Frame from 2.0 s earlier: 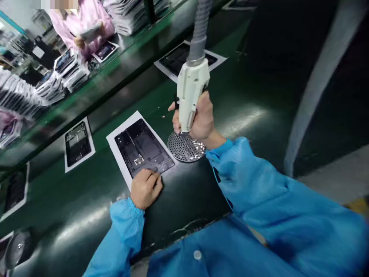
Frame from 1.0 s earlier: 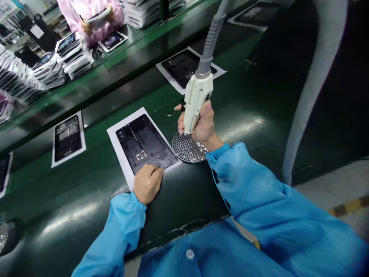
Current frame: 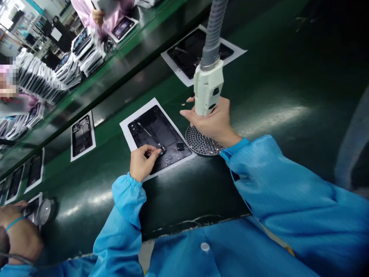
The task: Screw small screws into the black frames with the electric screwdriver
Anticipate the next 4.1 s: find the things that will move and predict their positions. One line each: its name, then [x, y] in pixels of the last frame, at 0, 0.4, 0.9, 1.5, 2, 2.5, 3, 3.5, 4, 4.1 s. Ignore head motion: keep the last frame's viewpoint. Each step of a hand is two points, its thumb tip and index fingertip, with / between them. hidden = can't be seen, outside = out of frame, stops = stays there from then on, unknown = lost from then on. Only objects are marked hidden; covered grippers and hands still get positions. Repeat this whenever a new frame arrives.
white electric screwdriver: [208, 87] [230, 74] [226, 91] [184, 119] [186, 128] [239, 65] [227, 63] [227, 64] [230, 68] [212, 79]
left hand: [160, 150]/[158, 153] [167, 160]/[166, 162] [171, 161]/[169, 161] [172, 164]/[175, 158] [170, 163]/[173, 161] [170, 160]/[163, 146] [168, 161]/[162, 149] [167, 161]/[162, 149] [167, 158]/[163, 149] [168, 159]/[165, 151]
right hand: [178, 114]/[188, 105] [186, 108]/[193, 103] [170, 137]/[177, 124] [155, 146]/[160, 138] [156, 152]/[158, 142] [185, 106]/[201, 98] [184, 100]/[195, 92] [184, 100]/[194, 93] [173, 109]/[186, 97] [162, 121]/[172, 110]

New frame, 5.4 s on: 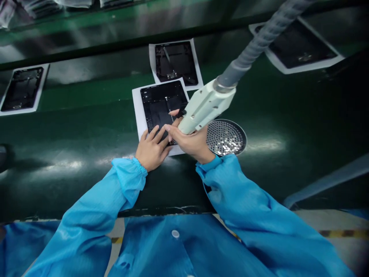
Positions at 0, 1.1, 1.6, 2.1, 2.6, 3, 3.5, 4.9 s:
white electric screwdriver: [206, 106] [256, 108] [240, 111] [224, 109] [335, 79] [327, 79] [309, 83] [342, 87]
black tablet frame on white sheet: [166, 112] [122, 58] [136, 44] stops
black tablet frame on white sheet: [176, 62] [176, 62] [168, 57] [160, 53] [176, 110] [173, 113] stops
left hand: [172, 148]/[172, 138] [83, 79]/[75, 79] [138, 99]/[141, 100] [154, 84]/[153, 83] [168, 144]/[170, 143] [172, 148]/[174, 149] [162, 131]/[160, 132] [167, 144]/[165, 144]
right hand: [164, 126]/[173, 126] [209, 119]/[217, 134] [203, 119]/[205, 112] [204, 121]/[211, 119] [253, 107]/[258, 94] [243, 94]/[256, 88] [238, 94]/[250, 89] [244, 104]/[261, 91]

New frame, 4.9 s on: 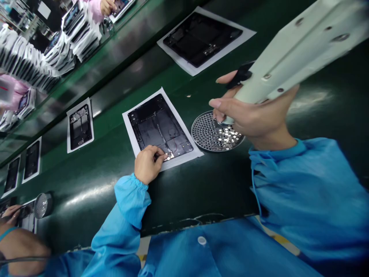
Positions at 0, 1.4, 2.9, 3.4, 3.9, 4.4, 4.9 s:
white electric screwdriver: [294, 55] [188, 121] [275, 48] [272, 61] [212, 99] [181, 119] [194, 108]
left hand: [165, 155]/[164, 155] [171, 156]/[176, 151] [168, 157]/[165, 146] [167, 155]/[167, 147] [170, 155]/[170, 147] [170, 156]/[172, 147] [170, 159]/[169, 150]
right hand: [210, 101]/[216, 87] [155, 143]/[159, 137] [204, 91]/[215, 82] [180, 111]/[195, 99] unknown

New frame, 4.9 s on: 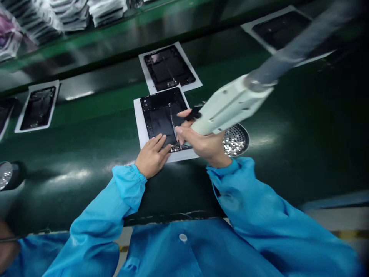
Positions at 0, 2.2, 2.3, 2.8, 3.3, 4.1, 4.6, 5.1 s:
white electric screwdriver: [232, 105] hidden [258, 99] [342, 85] [312, 90] [306, 90] [300, 89] [297, 88]
black tablet frame on white sheet: [169, 68] [156, 91] [170, 101] [168, 115] stops
left hand: [171, 154]/[172, 146] [164, 116]/[165, 116] [167, 129]/[170, 128] [168, 146]/[168, 146] [168, 146]/[168, 146] [167, 139]/[165, 137] [171, 134]/[169, 135] [173, 139]/[172, 141]

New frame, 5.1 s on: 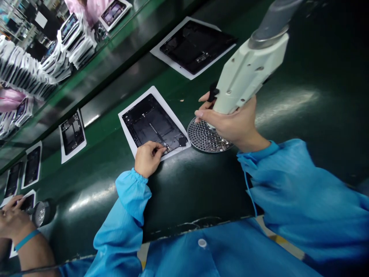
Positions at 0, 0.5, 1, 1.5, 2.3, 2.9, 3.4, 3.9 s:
white electric screwdriver: [249, 73] [249, 75] [263, 68] [228, 84] [179, 119] [263, 82] [273, 74] [267, 77]
left hand: [164, 148]/[164, 149] [164, 149]/[163, 151] [164, 155]/[164, 151] [166, 155]/[168, 151] [167, 155]/[172, 152] [167, 154]/[170, 151] stops
right hand: [195, 113]/[201, 107] [193, 115]/[202, 104] [198, 111]/[209, 109] [171, 128]/[177, 122] [153, 143]/[157, 142] [190, 119]/[202, 108] [196, 116]/[209, 108] [194, 118]/[206, 109]

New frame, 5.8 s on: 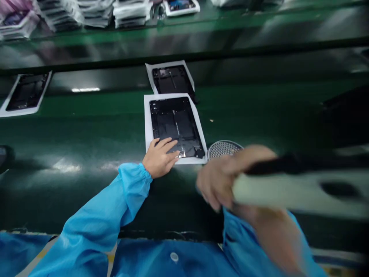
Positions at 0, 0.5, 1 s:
black tablet frame on white sheet: [176, 128] [176, 128] [155, 127]
left hand: [176, 158]/[178, 154] [151, 144]/[141, 143] [123, 135]/[116, 145]

